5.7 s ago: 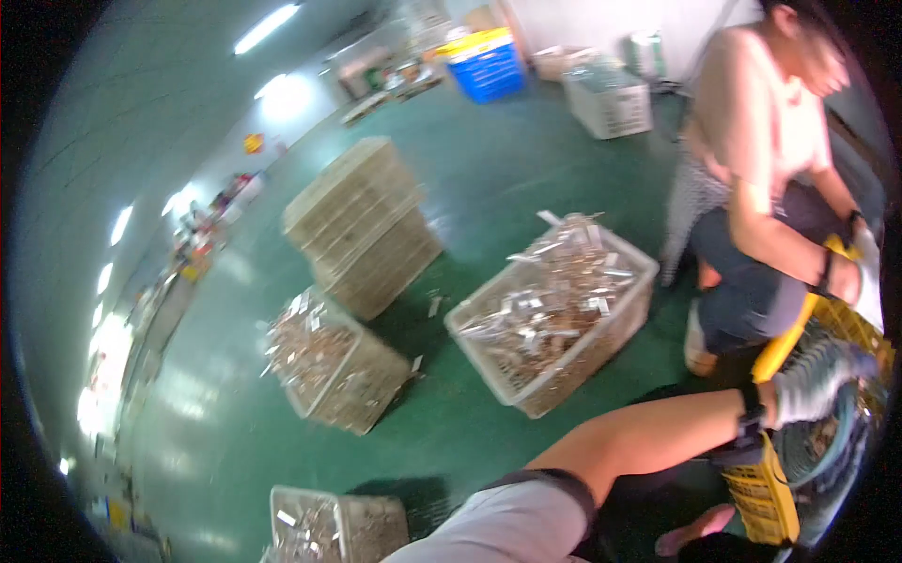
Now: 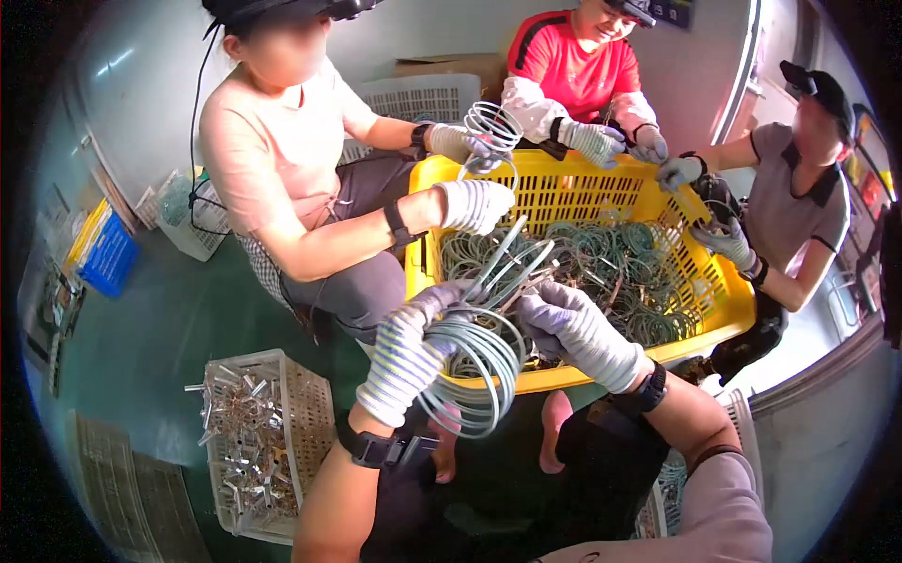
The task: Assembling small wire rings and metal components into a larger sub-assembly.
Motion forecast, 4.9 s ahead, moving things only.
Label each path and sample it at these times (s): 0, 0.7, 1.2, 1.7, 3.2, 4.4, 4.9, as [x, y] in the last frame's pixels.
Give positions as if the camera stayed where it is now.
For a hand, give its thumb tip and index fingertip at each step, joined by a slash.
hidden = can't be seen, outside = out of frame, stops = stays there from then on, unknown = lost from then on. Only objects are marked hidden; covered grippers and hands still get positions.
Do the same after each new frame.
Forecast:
bunch of pale blue wire rings: [469, 369] [466, 358] [458, 366] [431, 377] [381, 369] [418, 369] [468, 374]
metal pronged rack with blue rings: [507, 270] [505, 270] [512, 274] [563, 239] [531, 311] [539, 276] [520, 275]
left hand: [464, 314]/[467, 286] [439, 304]/[441, 268] [441, 298]/[447, 275] [421, 292]/[428, 262] [397, 273]/[411, 259] [395, 295]/[396, 256] [456, 326]/[465, 299]
right hand: [527, 300]/[524, 313] [526, 304]/[520, 311] [509, 321]/[485, 318] [544, 274]/[530, 282] [552, 341]/[543, 319] [568, 318]/[547, 325] [551, 312]/[537, 330]

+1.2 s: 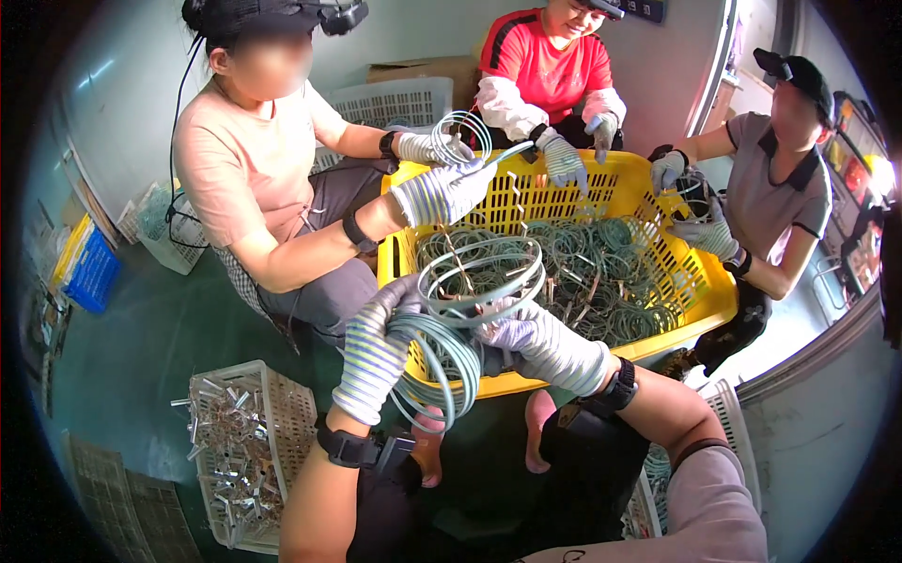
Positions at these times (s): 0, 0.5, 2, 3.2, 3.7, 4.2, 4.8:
bunch of pale blue wire rings: [434, 369] [406, 380] [354, 373] [392, 372] [443, 376] [444, 367] [436, 362]
metal pronged rack with blue rings: [482, 274] [532, 237] [504, 310] [509, 275] [490, 275] [499, 266] [507, 269]
left hand: [414, 301]/[419, 277] [393, 295]/[398, 265] [366, 277]/[380, 263] [366, 300]/[366, 260] [429, 329]/[437, 301] [415, 309]/[418, 273] [416, 299]/[411, 250]
right hand: [481, 322]/[457, 319] [515, 273]/[501, 281] [526, 340]/[517, 318] [540, 316]/[520, 324] [523, 311]/[511, 330] [539, 296]/[510, 321] [539, 301]/[512, 323]

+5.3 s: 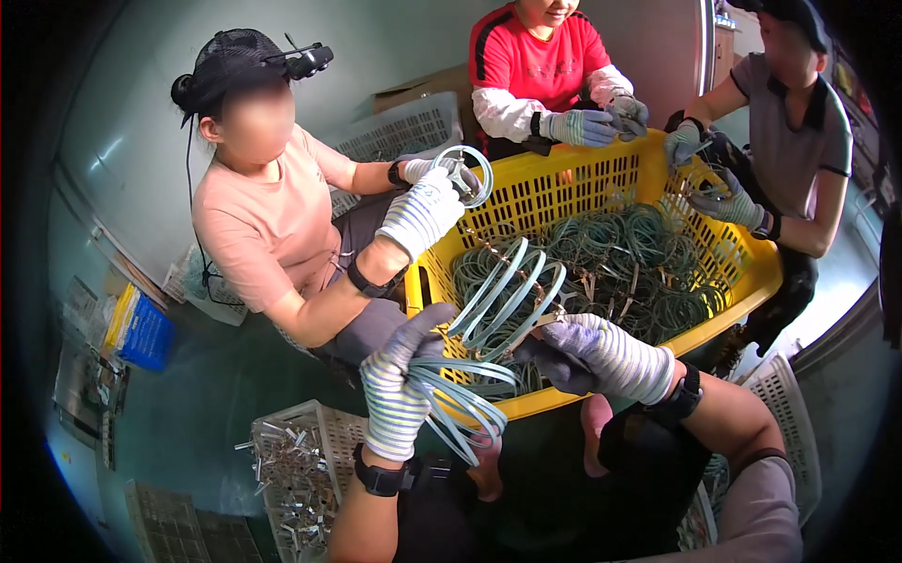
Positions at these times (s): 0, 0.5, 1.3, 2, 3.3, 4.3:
bunch of pale blue wire rings: [459, 401] [479, 405] [426, 438] [419, 439] [444, 431] [453, 407]
metal pronged rack with blue rings: [510, 298] [547, 304] [595, 253] [510, 347] [522, 323] [523, 329]
left hand: [436, 351]/[439, 307] [455, 348]/[469, 312] [447, 348]/[460, 339] [421, 363]/[431, 348] [449, 372]/[442, 355] [443, 357]/[444, 327]
right hand: [550, 322]/[520, 354] [526, 365]/[514, 366] [561, 292]/[542, 299] [543, 370]/[532, 343] [545, 353]/[533, 322] [567, 353]/[536, 402]

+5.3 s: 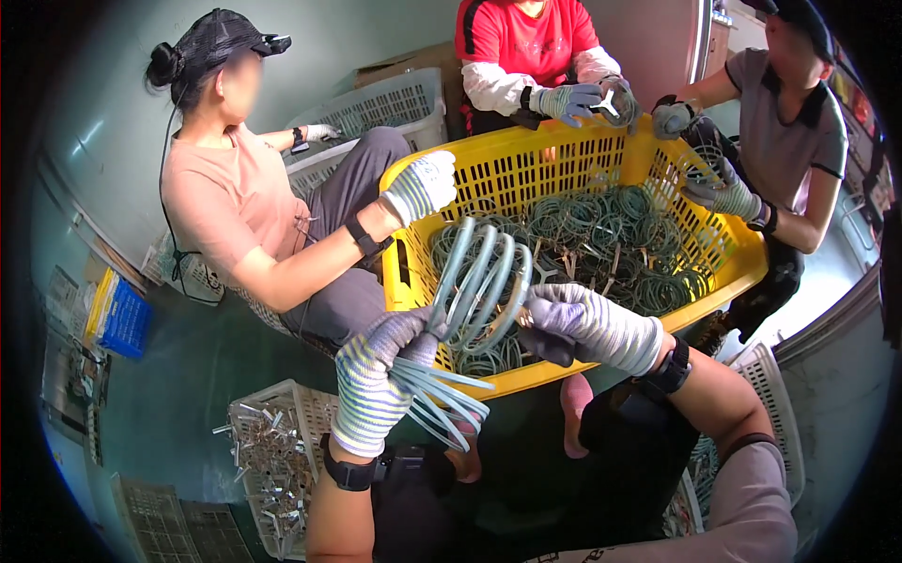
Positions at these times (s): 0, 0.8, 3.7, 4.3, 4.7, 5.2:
bunch of pale blue wire rings: [440, 400] [436, 388] [410, 412] [361, 408] [397, 416] [401, 407]
metal pronged rack with blue rings: [486, 289] [484, 279] [563, 202] [500, 334] [467, 313] [465, 301]
left hand: [433, 338]/[435, 317] [425, 328]/[423, 310] [411, 322]/[422, 319] [348, 315]/[366, 297] [391, 338]/[397, 323] [395, 342]/[390, 325]
right hand: [531, 303]/[514, 333] [537, 299]/[511, 337] [535, 315]/[537, 297] [524, 358]/[505, 309] [511, 344]/[507, 312] [514, 334]/[508, 312]

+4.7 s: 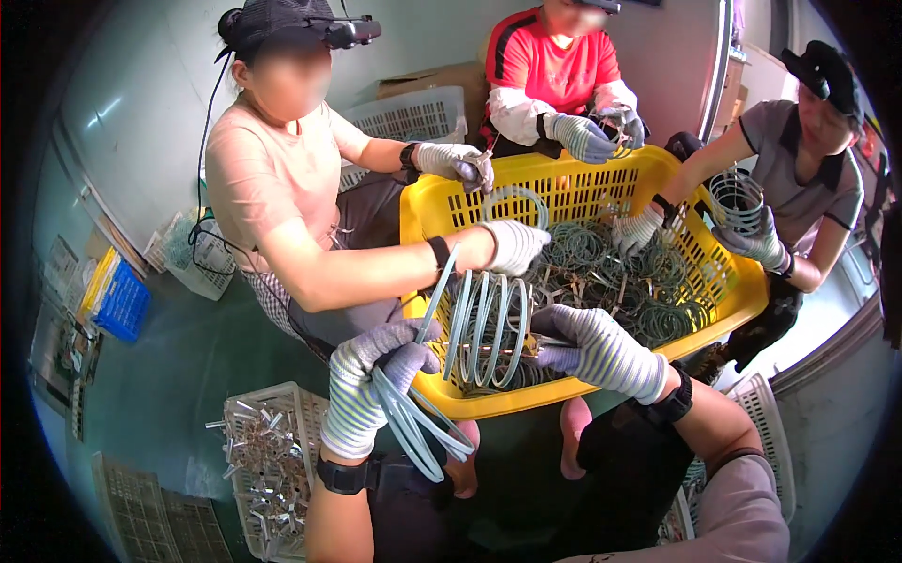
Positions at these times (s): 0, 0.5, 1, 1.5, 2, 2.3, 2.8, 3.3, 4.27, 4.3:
bunch of pale blue wire rings: [420, 425] [424, 416] [420, 408] [428, 423] [431, 401] [432, 398] [404, 325] [387, 331] [531, 343] [527, 345]
metal pronged rack with blue rings: [489, 329] [489, 318] [499, 310] [503, 297] [501, 304] [502, 306] [650, 227] [795, 432] hidden hidden
left hand: [420, 348]/[426, 333] [423, 352]/[419, 335] [419, 348]/[412, 337] [439, 360]/[437, 321] [414, 332]/[410, 305] [411, 313]/[419, 296] [400, 281]/[403, 240] [403, 287]/[412, 247] [519, 293]/[525, 286] [523, 296]/[530, 291]
right hand: [532, 361]/[526, 331] [536, 351]/[529, 331] [546, 332]/[540, 342] [553, 323]/[551, 349] [563, 320]/[534, 370] [562, 322]/[545, 372] [683, 295]/[669, 297] [796, 461]/[792, 460] [718, 327]/[693, 342] [688, 290]/[667, 311]

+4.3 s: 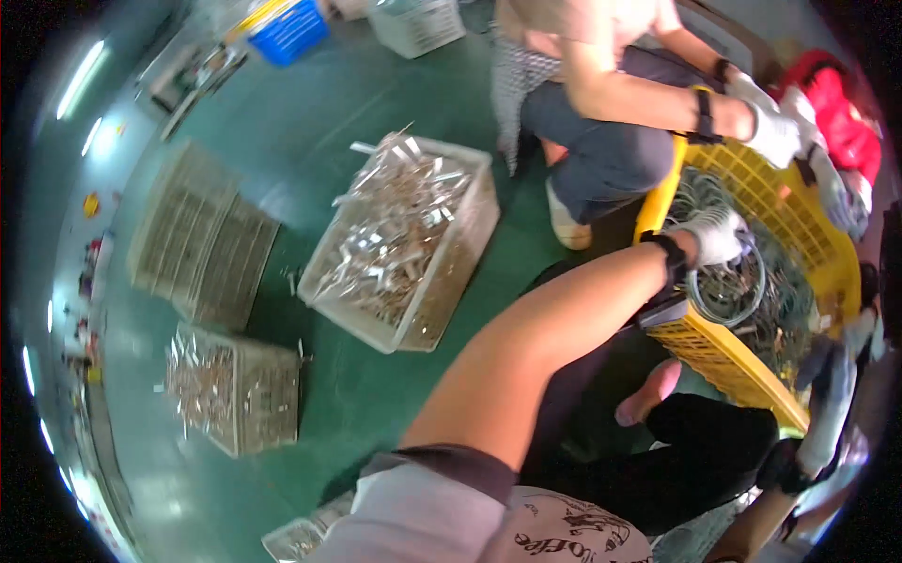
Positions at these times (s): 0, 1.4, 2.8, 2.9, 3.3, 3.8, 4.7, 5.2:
bunch of pale blue wire rings: [726, 279] [489, 189] [327, 308] [334, 307] [333, 305] [311, 320] [563, 299] [700, 262]
bare metal pronged rack: hidden hidden hidden hidden hidden [342, 260] [741, 268] [781, 294]
tangle of bare metal racks: hidden hidden [356, 281] [356, 281] [359, 276] [323, 268] [662, 207] hidden
left hand: [755, 242]/[758, 243] [483, 150]/[466, 152] [324, 298]/[314, 291] [333, 293]/[323, 285] [333, 295]/[327, 280] [312, 289]/[313, 279] [627, 239]/[646, 208] [759, 224]/[761, 224]
right hand: [844, 346]/[821, 347] [769, 267]/[751, 277] [757, 275]/[742, 283] [758, 275]/[743, 283] [765, 276]/[749, 287] [752, 282]/[739, 291] [725, 338]/[706, 329] [752, 340]/[742, 327]

